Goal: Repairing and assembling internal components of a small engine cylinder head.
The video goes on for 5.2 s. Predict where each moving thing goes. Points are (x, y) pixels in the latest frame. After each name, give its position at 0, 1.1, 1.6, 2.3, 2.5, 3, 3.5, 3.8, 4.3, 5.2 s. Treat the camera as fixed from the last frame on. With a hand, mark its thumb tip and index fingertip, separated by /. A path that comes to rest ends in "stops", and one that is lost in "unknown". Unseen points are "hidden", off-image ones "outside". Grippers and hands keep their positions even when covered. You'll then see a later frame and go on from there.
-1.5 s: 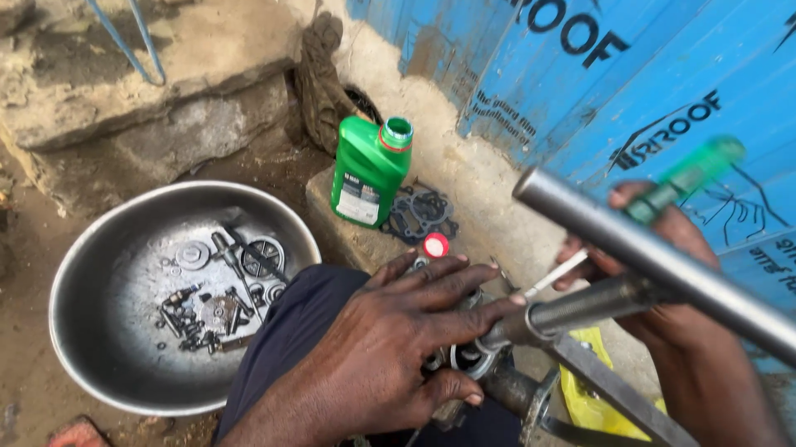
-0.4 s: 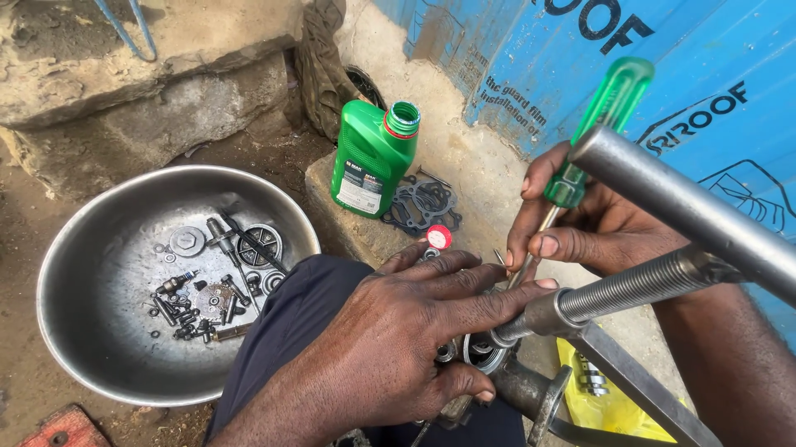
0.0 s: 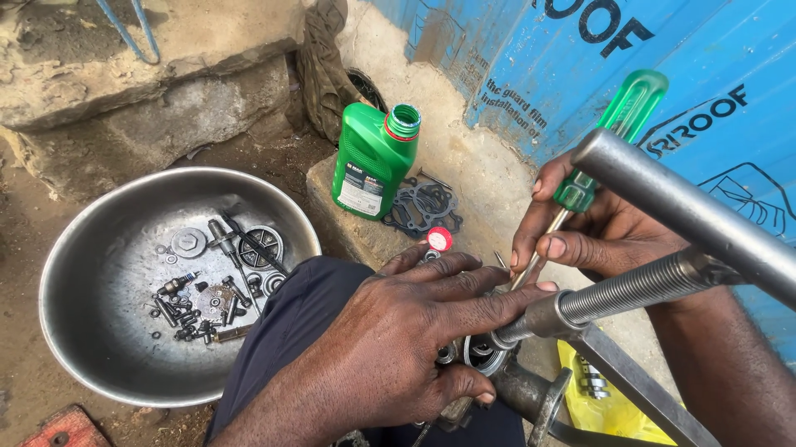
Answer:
green-handled screwdriver: (580, 189) (632, 222) (630, 219) (623, 211) (632, 212) (627, 202) (605, 187) (598, 184) (599, 189) (603, 196)
metal engine cylinder head: (455, 343) (453, 346) (453, 347) (454, 333) (453, 330) (460, 330) (458, 328) (459, 327) (448, 324) (433, 319)
steel T-handle valve spring compressor: (591, 304) (587, 304) (587, 305) (589, 291) (591, 295) (590, 280) (586, 274) (587, 273) (584, 291) (578, 288)
left hand: (489, 407)/(543, 292) (487, 407)/(540, 293) (490, 402)/(534, 288) (493, 386)/(492, 321) (492, 387)/(472, 350) (498, 381)/(460, 368) (498, 378)/(457, 370) (499, 378)/(458, 368) (486, 386)/(495, 352) (486, 362)/(477, 329)
right hand: (548, 243)/(537, 191) (582, 265)/(589, 219) (582, 263)/(591, 216) (579, 256)/(588, 220) (583, 257)/(594, 216) (591, 243)/(596, 209) (578, 226)/(577, 183) (569, 222)/(565, 177) (560, 230)/(566, 179) (567, 234)/(572, 184)

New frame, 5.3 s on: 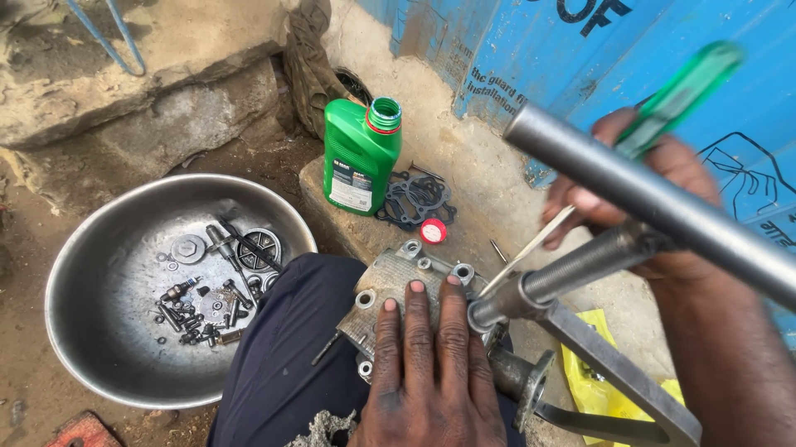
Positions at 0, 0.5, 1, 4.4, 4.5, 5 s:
green-handled screwdriver: (626, 149) (609, 250) (602, 297) stops
metal engine cylinder head: (413, 313) (420, 307) (437, 307) (466, 303) stops
steel T-handle valve spring compressor: (555, 283) (553, 286) (537, 292) (544, 238) (541, 241) (545, 247)
left hand: (472, 357)/(458, 324) (483, 355)/(468, 345) (486, 360)/(451, 364) (490, 336)/(485, 247) stops
right hand: (593, 184)/(587, 151) (650, 243)/(650, 229) (624, 273)/(614, 269) (721, 409)/(700, 399) (702, 387)/(682, 379) (589, 381)/(582, 367)

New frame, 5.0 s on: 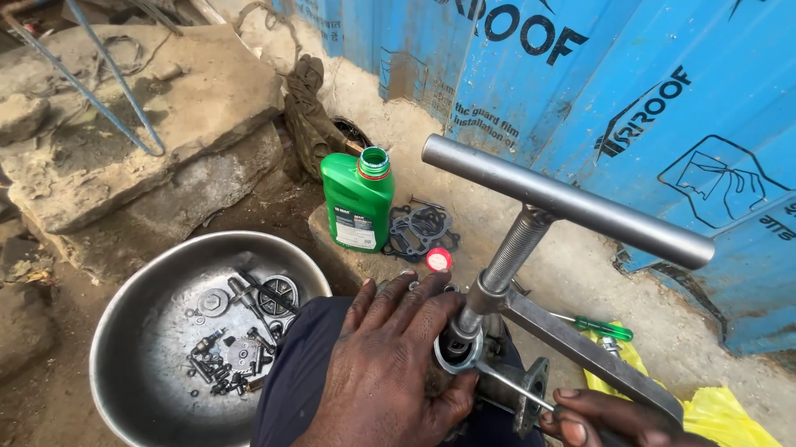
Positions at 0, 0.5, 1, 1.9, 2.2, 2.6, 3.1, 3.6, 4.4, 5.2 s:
dark-handled metal pick tool: (566, 418) (540, 414) (512, 409) (519, 410) (528, 412) (659, 319) (559, 255) (539, 278) hidden hidden
metal engine cylinder head: (433, 351) (433, 351) (435, 355) (437, 358) (437, 359) (435, 362) (421, 366) stops
steel T-handle valve spring compressor: (502, 288) (501, 294) (501, 299) (504, 306) (507, 306) (505, 313) (481, 316) (478, 315) (484, 319) (486, 319)
left hand: (466, 381)/(448, 299) (465, 382)/(449, 301) (461, 385)/(449, 304) (461, 390)/(451, 311) (464, 389)/(452, 310) (465, 395)/(448, 317) (459, 400)/(435, 321) (454, 401)/(432, 318) (455, 405)/(434, 324) (452, 406)/(434, 327)

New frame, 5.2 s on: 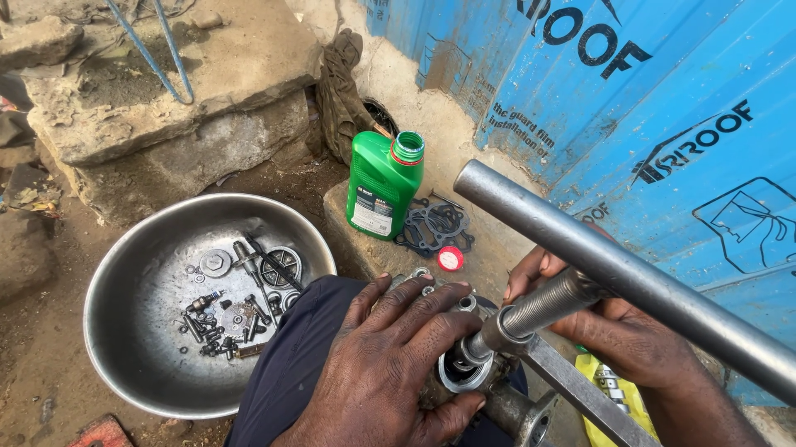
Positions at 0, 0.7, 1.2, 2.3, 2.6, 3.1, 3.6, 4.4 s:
dark-handled metal pick tool: hidden (540, 295) (538, 293) (547, 283) (550, 276) (547, 272) (547, 269) (543, 266)
steel T-handle valve spring compressor: (525, 323) (532, 327) (527, 325) (536, 314) stops
right hand: (557, 317)/(546, 266) (558, 324)/(545, 275) (552, 321)/(542, 268) (550, 316)/(549, 276) (539, 308)/(545, 269) (522, 291)/(536, 256) (526, 289)/(534, 255) (527, 287)/(532, 240)

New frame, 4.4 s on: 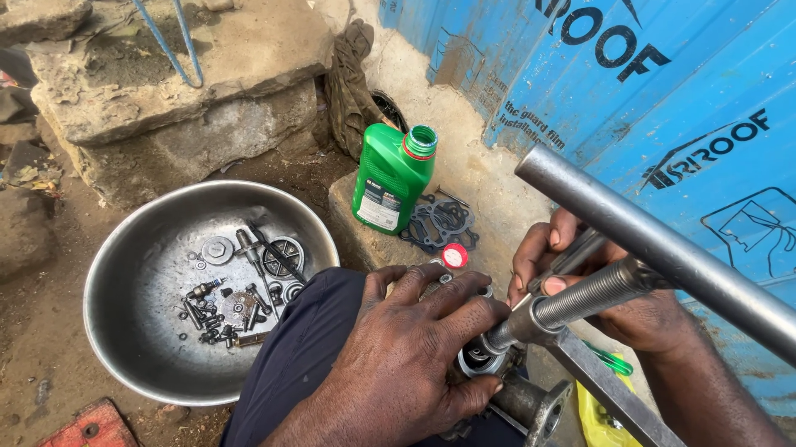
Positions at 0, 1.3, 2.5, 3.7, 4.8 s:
dark-handled metal pick tool: (567, 262) (574, 265) (573, 266) (761, 438) (626, 391)
metal engine cylinder head: (459, 348) (460, 347) (460, 349) (474, 359) (463, 355)
steel T-handle valve spring compressor: (557, 310) (559, 307) (559, 315) (558, 331) (557, 315)
left hand: (489, 393)/(494, 316) (491, 393)/(498, 312) (488, 391)/(497, 319) (496, 405)/(500, 330) (497, 394)/(490, 333)
right hand: (550, 282)/(556, 236) (567, 295)/(567, 253) (551, 290)/(559, 251) outside (562, 383)/(598, 378)

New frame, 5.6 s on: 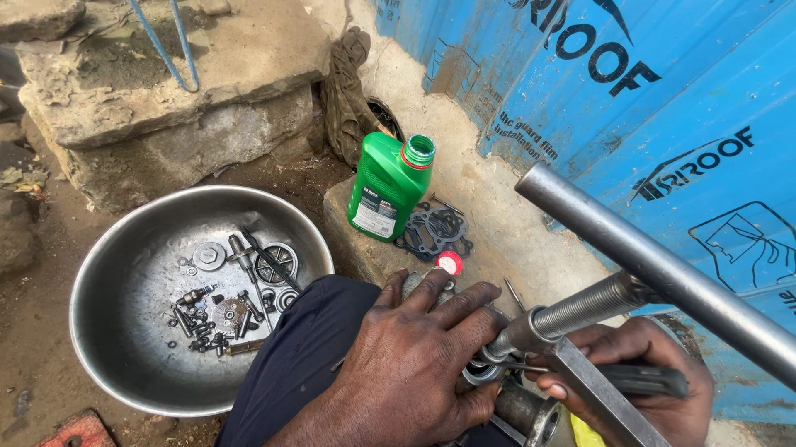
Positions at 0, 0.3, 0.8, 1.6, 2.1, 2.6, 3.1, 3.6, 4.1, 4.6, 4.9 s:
dark-handled metal pick tool: (609, 379) (609, 367) (603, 358) (600, 349) (609, 338) (604, 343) (603, 353) (637, 322) (592, 311) (598, 304) hidden
right hand: (553, 375)/(589, 363) (558, 368)/(591, 346) (580, 361)/(593, 341) (599, 349)/(596, 343) (580, 357)/(586, 328) (579, 369)/(590, 339) (587, 363)/(599, 342) (610, 319)/(632, 304) (573, 328)/(576, 295) (561, 331)/(563, 307) (578, 306)/(588, 268)

